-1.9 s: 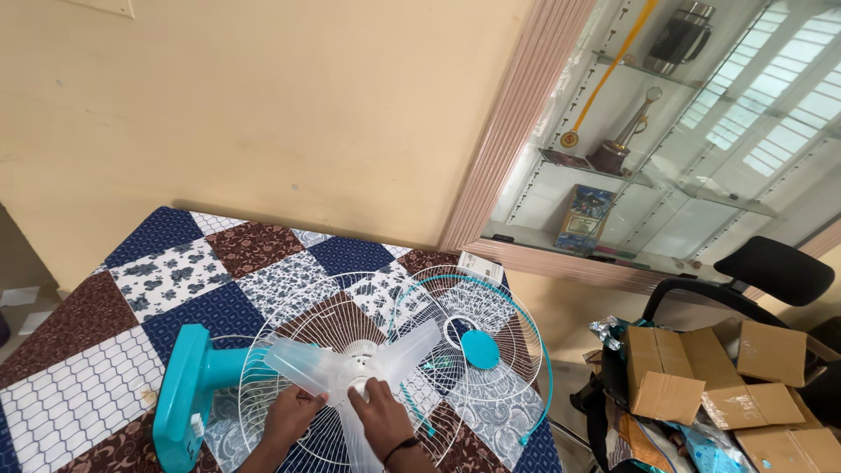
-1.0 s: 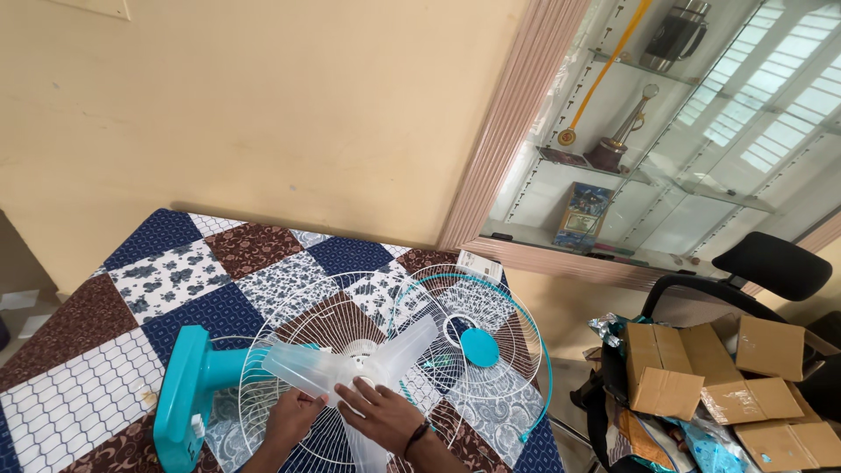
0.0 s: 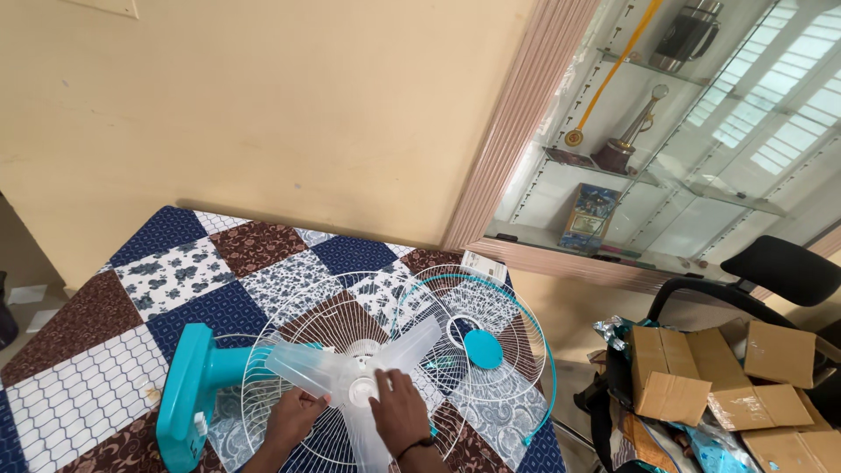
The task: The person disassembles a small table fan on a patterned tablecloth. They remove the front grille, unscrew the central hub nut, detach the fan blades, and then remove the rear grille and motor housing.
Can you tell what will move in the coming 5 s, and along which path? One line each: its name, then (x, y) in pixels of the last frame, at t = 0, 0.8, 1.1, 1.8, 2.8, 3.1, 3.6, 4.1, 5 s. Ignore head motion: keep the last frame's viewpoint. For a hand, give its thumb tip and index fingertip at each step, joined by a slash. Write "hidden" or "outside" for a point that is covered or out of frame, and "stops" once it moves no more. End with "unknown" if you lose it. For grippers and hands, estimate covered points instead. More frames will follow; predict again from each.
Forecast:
white round hub nut: (363, 390) (362, 387) (363, 391) (421, 409) (461, 422) (479, 437) outside (510, 457) (508, 444)
left hand: (329, 398)/(315, 401) (330, 397)/(316, 401) (330, 398)/(315, 401) (345, 408)/(343, 423) (451, 415)/(442, 418) (468, 433)/(458, 433) (478, 439)/(477, 440) (479, 437)/(474, 433) (475, 434)/(466, 426)
right hand: (380, 399)/(377, 370) (357, 402)/(368, 391) (360, 397)/(374, 400) (413, 409)/(415, 400) (473, 445)/(488, 420) (481, 465)/(481, 447) outside (506, 455)/(501, 456) (506, 450)/(507, 437)

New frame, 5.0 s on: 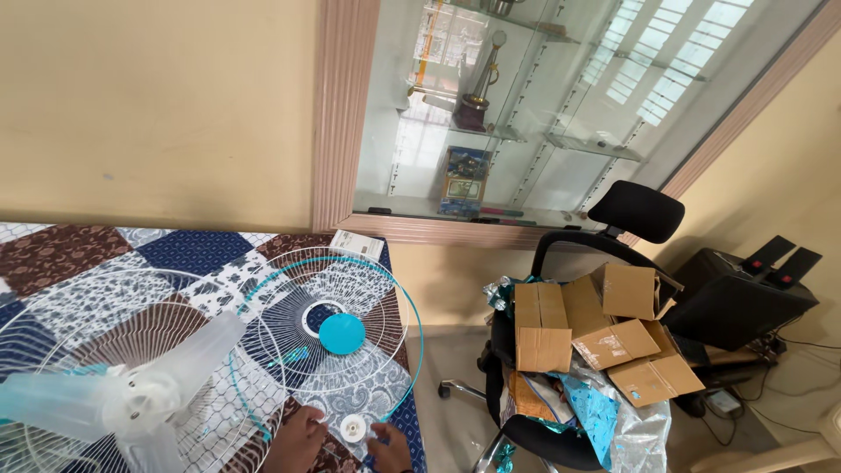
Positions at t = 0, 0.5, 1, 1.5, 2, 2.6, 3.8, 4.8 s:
translucent three-blade fan propeller: (142, 399) (142, 399) (142, 399) (142, 399) (142, 399) (142, 399) (164, 391) (162, 388)
left hand: (325, 425)/(320, 417) (269, 411)/(267, 405) (215, 417)/(214, 405) (234, 470)/(237, 451) (220, 469)/(228, 444) (131, 469)/(134, 442) (141, 415)/(138, 374) (139, 406)/(127, 378)
right hand: (363, 434)/(369, 420) (320, 408)/(316, 400) (327, 445)/(326, 437) outside/(357, 469) outside (256, 446)/(255, 435) (199, 408)/(216, 397) (195, 399)/(203, 405)

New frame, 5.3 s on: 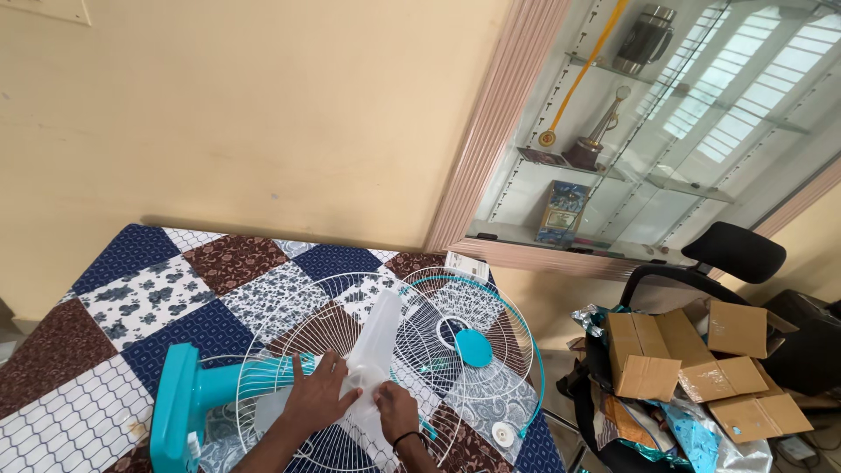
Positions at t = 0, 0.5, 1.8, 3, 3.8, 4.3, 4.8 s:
translucent three-blade fan propeller: (363, 382) (361, 379) (392, 373) (448, 377) (502, 374) (476, 338) (467, 338)
left hand: (356, 392)/(340, 365) (352, 390)/(340, 374) (323, 323)/(327, 356) (357, 376)/(341, 351) (342, 362)/(327, 340) stops
right hand: (377, 396)/(380, 392) (377, 396)/(380, 388) (406, 379)/(407, 375) (461, 412)/(462, 393) (505, 398)/(512, 391) (488, 363)/(496, 356) (471, 357)/(477, 341)

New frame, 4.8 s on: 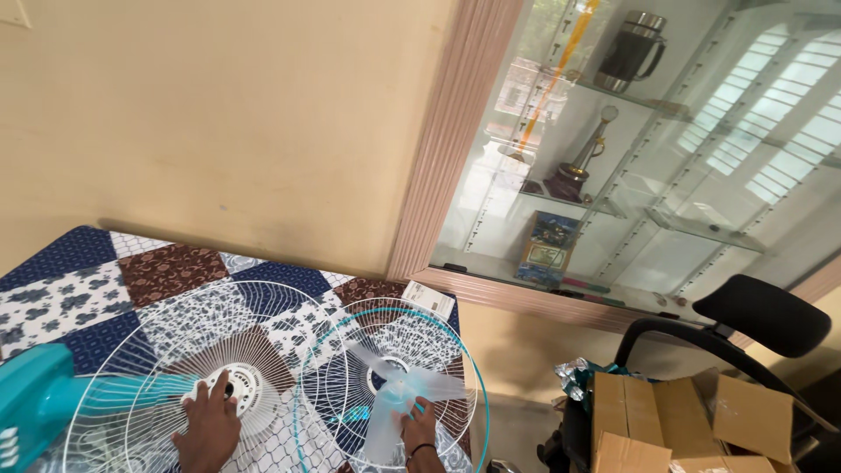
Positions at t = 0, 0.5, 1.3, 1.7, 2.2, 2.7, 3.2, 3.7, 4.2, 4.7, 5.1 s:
translucent three-blade fan propeller: (405, 386) (401, 389) (379, 387) stops
teal table fan body with white motor and rear grille: (151, 392) (149, 391) (141, 395) (139, 395) (147, 390) (164, 391) (186, 385) (191, 384) (204, 388) (199, 391) (192, 419)
left hand: (235, 400)/(224, 372) (237, 396)/(226, 369) (236, 405)/(229, 377) (230, 405)/(228, 381) (222, 407)/(217, 379) (177, 417)/(193, 394) (107, 427)/(116, 388) (142, 418)/(146, 374) (168, 408)/(178, 375) (160, 401)/(172, 370) (156, 428)/(165, 403)
right hand: (401, 411)/(416, 391) (401, 426)/(415, 405) (314, 417)/(338, 381) (274, 435)/(291, 398) (307, 433)/(338, 396) (360, 446)/(357, 447) (368, 445)/(356, 446) (375, 441)/(363, 444) (361, 433)/(363, 438) (337, 445)/(347, 439) (341, 447)/(349, 440)

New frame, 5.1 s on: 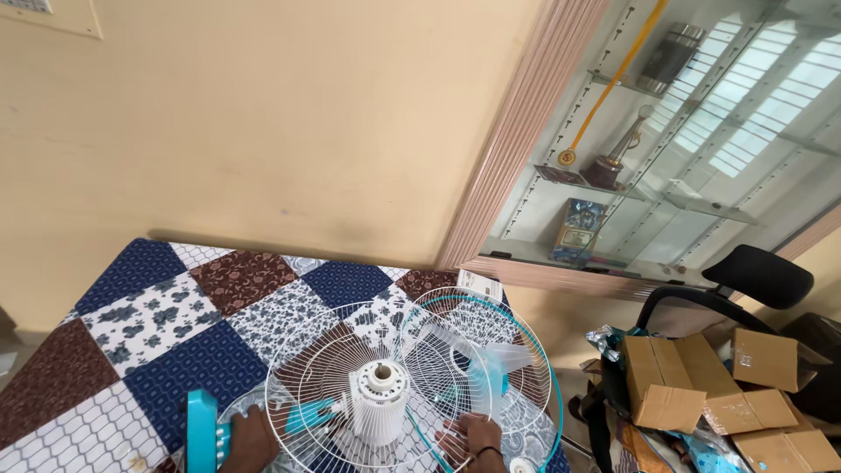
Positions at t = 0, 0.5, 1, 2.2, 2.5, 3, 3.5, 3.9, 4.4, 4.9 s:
teal table fan body with white motor and rear grille: (319, 413) (328, 437) (324, 426) (320, 439) (326, 444) (326, 447) (316, 454) (311, 440) (290, 438) (286, 439)
left hand: (282, 426)/(283, 403) (288, 453)/(283, 443) (293, 463)/(283, 436) (277, 465)/(283, 448) outside/(287, 454) outside/(284, 472) outside/(277, 457) (263, 457)/(272, 422) (247, 456)/(262, 425) (247, 460)/(259, 432)
right hand: (461, 420)/(462, 414) (475, 420)/(474, 425) (456, 371)/(455, 377) (452, 351)/(450, 364) (453, 349)/(450, 362) (461, 366)/(449, 374) (446, 380)/(448, 380) (442, 381)/(442, 387) (443, 389)/(430, 397) (409, 411)/(428, 407)

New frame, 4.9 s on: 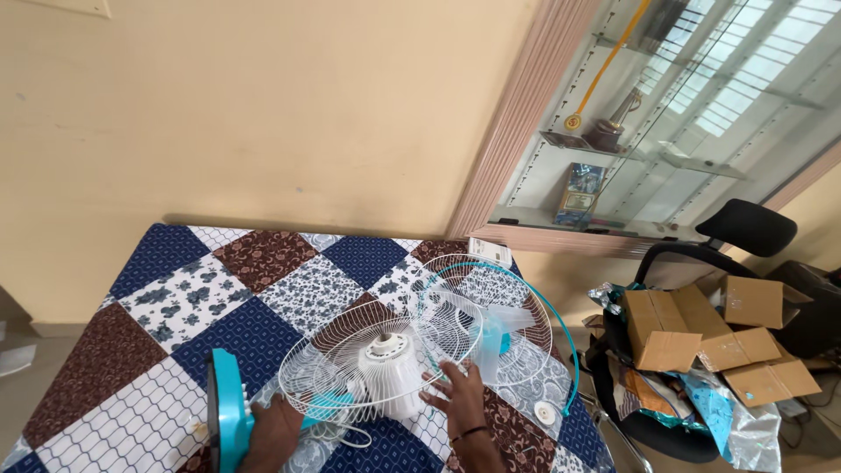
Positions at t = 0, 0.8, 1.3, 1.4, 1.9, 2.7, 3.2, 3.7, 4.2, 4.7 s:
teal table fan body with white motor and rear grille: (331, 398) (312, 415) (337, 410) (342, 405) (347, 407) (336, 407) (334, 405) (329, 407) (330, 403) (323, 405)
left hand: (293, 422)/(300, 397) (264, 436)/(272, 400) (285, 426)/(297, 387) (288, 433)/(302, 392) (293, 433)/(299, 404) (290, 427)/(303, 392) (290, 428)/(299, 399) (287, 444)/(306, 406) (287, 452)/(300, 404) (278, 447)/(295, 394)
right hand: (447, 362)/(459, 359) (421, 369)/(439, 368) (463, 365)/(479, 360) (469, 365)/(485, 359) (471, 370)/(490, 362) (461, 352)/(478, 361) (476, 377)/(465, 385) (370, 425)/(372, 413) (342, 426)/(358, 403) (349, 427)/(338, 396)

